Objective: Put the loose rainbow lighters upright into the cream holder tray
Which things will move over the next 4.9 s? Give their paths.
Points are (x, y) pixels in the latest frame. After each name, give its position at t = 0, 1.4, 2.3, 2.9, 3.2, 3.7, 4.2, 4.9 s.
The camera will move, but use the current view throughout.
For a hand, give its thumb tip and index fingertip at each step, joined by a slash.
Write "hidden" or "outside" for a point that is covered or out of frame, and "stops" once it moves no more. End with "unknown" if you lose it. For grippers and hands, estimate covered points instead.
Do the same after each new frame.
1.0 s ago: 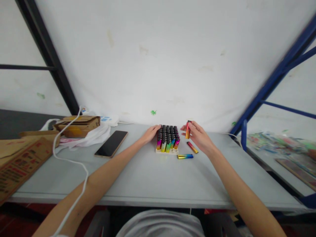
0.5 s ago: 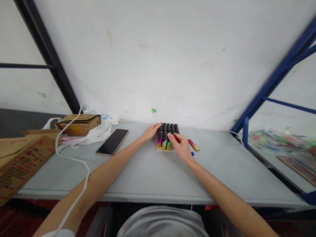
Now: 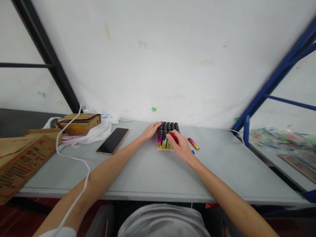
red-yellow gradient lighter: (174, 138) (160, 142) stops
red-yellow gradient lighter: (194, 144) hidden (191, 129) (187, 137) (183, 136) (181, 138) (181, 138) (186, 135)
right hand: (167, 136)/(169, 141) (166, 136)/(166, 134) (190, 126)/(187, 132) (180, 134)/(185, 143) (183, 130)/(176, 135) (181, 132)/(175, 134) (181, 131)/(175, 133) (185, 130)/(179, 132)

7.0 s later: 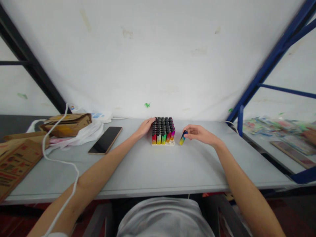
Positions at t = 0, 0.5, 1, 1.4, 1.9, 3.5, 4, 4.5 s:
blue-yellow gradient lighter: (183, 138) (182, 129) (184, 133) (177, 136) (174, 137) (169, 138) (169, 138) hidden
right hand: (185, 137)/(183, 135) (181, 124)/(179, 128) (177, 132)/(181, 139) (173, 133)/(174, 137) (169, 139)/(171, 142) unknown

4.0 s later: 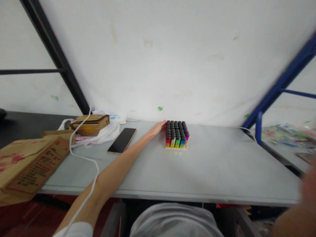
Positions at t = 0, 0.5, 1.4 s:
red-yellow gradient lighter: (168, 142) (173, 145) (184, 145)
left hand: (168, 121)/(172, 125) (166, 120)/(170, 128) (166, 128)/(168, 132)

